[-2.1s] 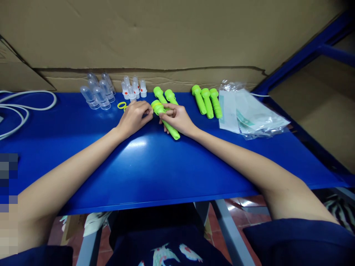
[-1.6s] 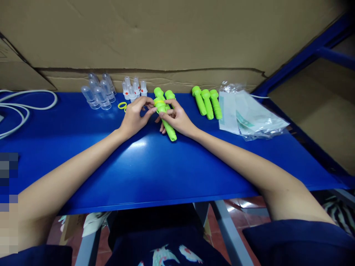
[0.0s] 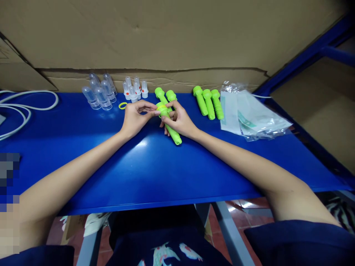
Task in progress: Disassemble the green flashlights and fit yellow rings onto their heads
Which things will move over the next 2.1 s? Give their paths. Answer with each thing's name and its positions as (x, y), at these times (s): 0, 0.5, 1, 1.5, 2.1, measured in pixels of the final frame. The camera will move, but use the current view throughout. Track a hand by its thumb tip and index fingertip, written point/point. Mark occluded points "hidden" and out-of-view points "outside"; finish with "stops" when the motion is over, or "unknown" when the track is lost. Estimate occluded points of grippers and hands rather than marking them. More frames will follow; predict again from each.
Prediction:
green flashlight: (169, 123) (169, 123) (167, 122) (162, 123) (161, 124)
left hand: (164, 114)/(157, 109) (165, 116)/(156, 111) (164, 112)/(157, 106) (157, 109)/(155, 107) (160, 110)/(156, 105)
right hand: (155, 119)/(165, 110) (155, 119)/(166, 110) (155, 116)/(164, 107) (156, 118)/(164, 109) (156, 117)/(160, 105)

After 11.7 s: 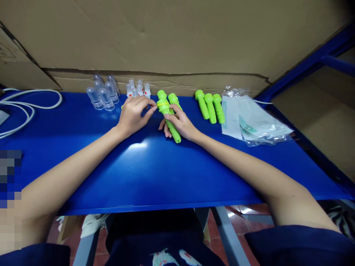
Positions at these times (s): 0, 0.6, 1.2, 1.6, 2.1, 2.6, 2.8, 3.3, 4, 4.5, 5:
green flashlight: (169, 121) (169, 123) (169, 125) (170, 124) (170, 123) (171, 122) (172, 120) (172, 120) (173, 120) (164, 113) (166, 115)
left hand: (155, 107)/(154, 108) (155, 110)/(153, 111) (155, 112)/(153, 116) (157, 113)/(154, 118) (157, 113)/(155, 116) (160, 112)/(162, 107) (158, 112)/(162, 106) (156, 114)/(163, 106) (157, 115)/(164, 108) (155, 106)/(158, 95) (157, 106)/(163, 97)
right hand: (161, 113)/(165, 112) (158, 118)/(164, 113) (157, 120)/(167, 116) (157, 118)/(169, 114) (158, 117)/(170, 112) (159, 117)/(170, 107) (160, 115)/(171, 104) (161, 114)/(171, 104) (164, 114)/(171, 106) (161, 120)/(166, 101) (162, 122)/(162, 106)

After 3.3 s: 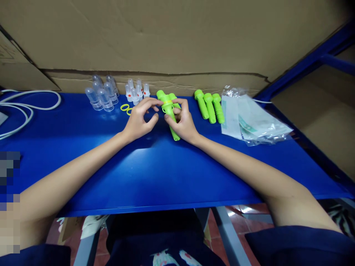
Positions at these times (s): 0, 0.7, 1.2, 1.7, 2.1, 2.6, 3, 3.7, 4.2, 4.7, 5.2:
green flashlight: (171, 120) (172, 120) (164, 113) (165, 115) (169, 120) (168, 122) (167, 123) (165, 123) (164, 115) stops
yellow ring: (167, 103) (168, 105) (159, 107) (159, 109) (161, 112) (160, 113) (158, 112) (157, 111) (159, 109) stops
left hand: (155, 114)/(163, 106) (157, 115)/(163, 108) (155, 106)/(157, 95) (156, 106)/(162, 97) (159, 109)/(162, 105) (160, 109)/(161, 109) (161, 108)/(160, 110) (155, 106)/(160, 104) (158, 109)/(163, 101) (159, 111)/(163, 102) (160, 111)/(162, 101)
right hand: (160, 115)/(170, 104) (163, 114)/(171, 106) (160, 121)/(165, 102) (161, 122)/(161, 107) (160, 122)/(162, 111) (159, 122)/(161, 113) (159, 122)/(159, 113) (158, 123)/(161, 109) (158, 122)/(162, 108) (161, 122)/(160, 110) (161, 123)/(159, 111)

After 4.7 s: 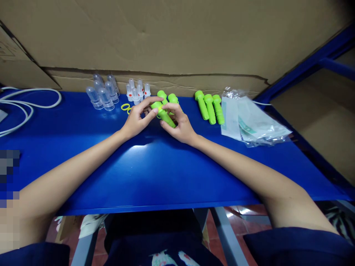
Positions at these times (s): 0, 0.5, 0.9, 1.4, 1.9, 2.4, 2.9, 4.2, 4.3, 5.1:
left hand: (159, 111)/(163, 102) (161, 111)/(163, 101) (159, 110)/(163, 101) (164, 119)/(164, 101) (160, 113)/(164, 96) (160, 113)/(164, 99) (162, 113)/(161, 105) (163, 111)/(161, 106) (163, 111)/(162, 106) (160, 107)/(161, 106)

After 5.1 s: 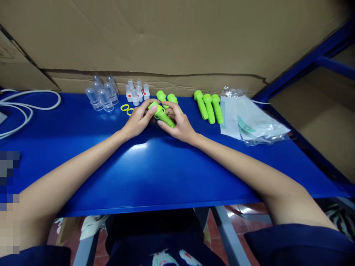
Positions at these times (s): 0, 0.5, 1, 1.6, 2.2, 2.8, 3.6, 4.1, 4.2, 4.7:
green flashlight: (163, 116) (162, 116) (163, 115) (169, 117) (185, 102) (188, 106) (197, 105) stops
yellow ring: (158, 109) (158, 112) (158, 111) (163, 106) (184, 91) (185, 99) hidden hidden hidden hidden
green flashlight: (173, 100) (173, 100) (173, 100) (173, 100) (173, 100) (173, 100) (175, 108) (172, 97) (167, 101) (166, 107)
yellow ring: (130, 112) (130, 112) (130, 112) (130, 112) (130, 112) (137, 112) (145, 113) (142, 106) (142, 105) (145, 100)
left hand: (159, 107)/(160, 106) (159, 108)/(161, 107) (159, 109)/(161, 105) (157, 108)/(162, 93) (160, 111)/(164, 104) (138, 110)/(141, 107) (148, 108)/(146, 112) (146, 101)/(144, 110) (143, 94)/(141, 109) (144, 93)/(145, 102)
right hand: (158, 122)/(158, 103) (159, 122)/(154, 107) (158, 122)/(158, 106) (164, 113)/(166, 102) (178, 96)/(186, 89) (183, 103)/(187, 97) (173, 109)/(177, 112) (171, 104)/(174, 100) (169, 109)/(170, 103) (167, 114)/(165, 108)

